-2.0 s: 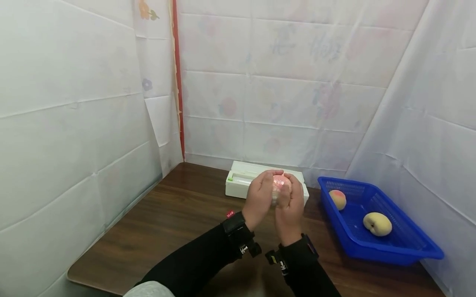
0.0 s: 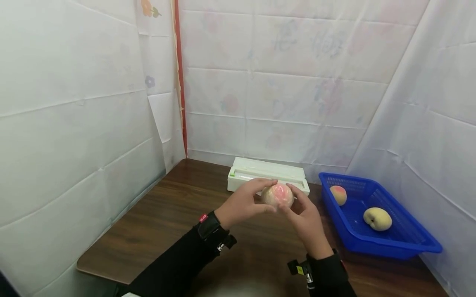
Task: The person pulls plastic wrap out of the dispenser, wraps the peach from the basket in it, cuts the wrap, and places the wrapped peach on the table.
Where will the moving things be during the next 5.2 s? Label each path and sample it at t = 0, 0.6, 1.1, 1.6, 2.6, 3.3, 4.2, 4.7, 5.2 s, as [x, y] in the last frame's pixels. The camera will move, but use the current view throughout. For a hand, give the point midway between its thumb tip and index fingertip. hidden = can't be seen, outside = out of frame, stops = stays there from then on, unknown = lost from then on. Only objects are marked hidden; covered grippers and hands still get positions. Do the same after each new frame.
plastic-wrapped peach: [278, 196] [278, 201] [277, 204] [278, 205] [278, 208] [274, 213] [273, 217] [269, 214] hidden
left hand: [271, 197] [272, 201] [271, 206] [274, 201] [272, 203] [268, 213] [267, 216] [265, 213] unknown
right hand: [277, 194] [274, 199] [274, 200] [276, 197] [275, 200] [270, 208] [268, 213] [266, 209] unknown

